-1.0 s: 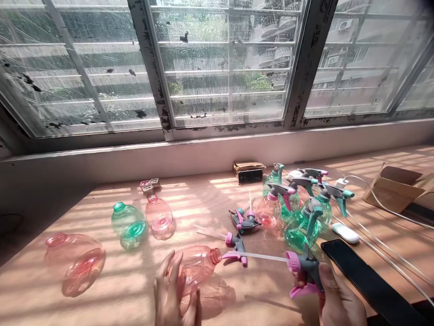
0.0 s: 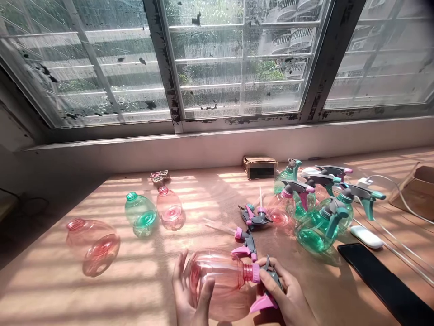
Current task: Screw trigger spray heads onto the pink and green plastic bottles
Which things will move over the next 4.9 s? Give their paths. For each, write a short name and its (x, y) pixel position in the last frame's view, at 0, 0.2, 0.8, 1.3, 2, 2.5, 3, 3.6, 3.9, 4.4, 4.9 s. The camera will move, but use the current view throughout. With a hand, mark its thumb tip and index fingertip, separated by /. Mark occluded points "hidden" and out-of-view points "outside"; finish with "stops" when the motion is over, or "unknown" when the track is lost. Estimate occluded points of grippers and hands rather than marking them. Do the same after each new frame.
pink translucent bottle: (218, 273) (220, 274) (223, 268) (227, 262) (227, 265) stops
pink and gray trigger spray head: (268, 277) (270, 280) (270, 287) (273, 283) (273, 287) (276, 283) (276, 283) (280, 282) (274, 287) stops
left hand: (203, 270)/(184, 252) (213, 271)/(196, 251) (219, 273)/(196, 252) (222, 272)/(203, 245) (228, 281)/(204, 253) (231, 284)/(207, 251) (231, 283)/(206, 251) (229, 282)/(208, 252) (227, 281)/(204, 253) (225, 277)/(205, 254) (235, 285)/(207, 252)
right hand: (260, 269)/(257, 274) (263, 272)/(256, 274) (251, 284)/(251, 279) (251, 277)/(254, 275) (252, 283)/(255, 276) (258, 275)/(257, 271) (257, 276)/(256, 273) (262, 273)/(261, 274) (256, 283)/(256, 278) (254, 279)/(256, 277) (257, 277)/(258, 275)

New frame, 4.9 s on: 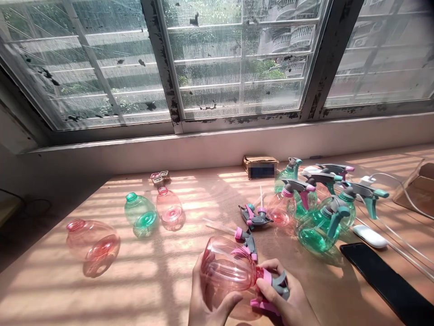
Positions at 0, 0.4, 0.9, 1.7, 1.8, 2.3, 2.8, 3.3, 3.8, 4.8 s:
left hand: (235, 286)/(207, 253) (230, 281)/(208, 251) (227, 279)/(207, 253) (228, 281)/(206, 251) (228, 279)/(205, 251) (225, 279)/(204, 250) (222, 277)/(203, 251) (233, 284)/(207, 250) (229, 283)/(208, 253) (227, 282)/(204, 251)
right hand: (256, 278)/(258, 275) (263, 270)/(263, 270) (263, 270)/(262, 271) (256, 280)/(258, 276) (256, 280)/(258, 276) (257, 281)/(258, 275) (256, 285)/(257, 277) (257, 280)/(258, 275) (259, 277)/(259, 273) (259, 276)/(259, 274)

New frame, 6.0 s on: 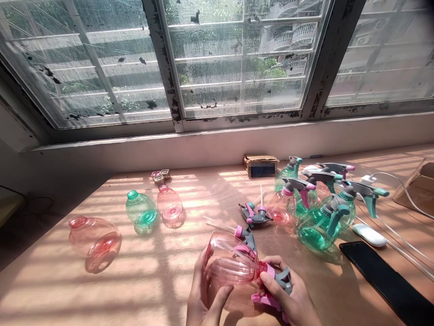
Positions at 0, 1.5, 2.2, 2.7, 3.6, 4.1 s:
right hand: (261, 270)/(260, 268) (258, 279)/(258, 270) (254, 281)/(256, 271) (254, 280)/(256, 272) (259, 274)/(259, 267) (259, 275)/(258, 268)

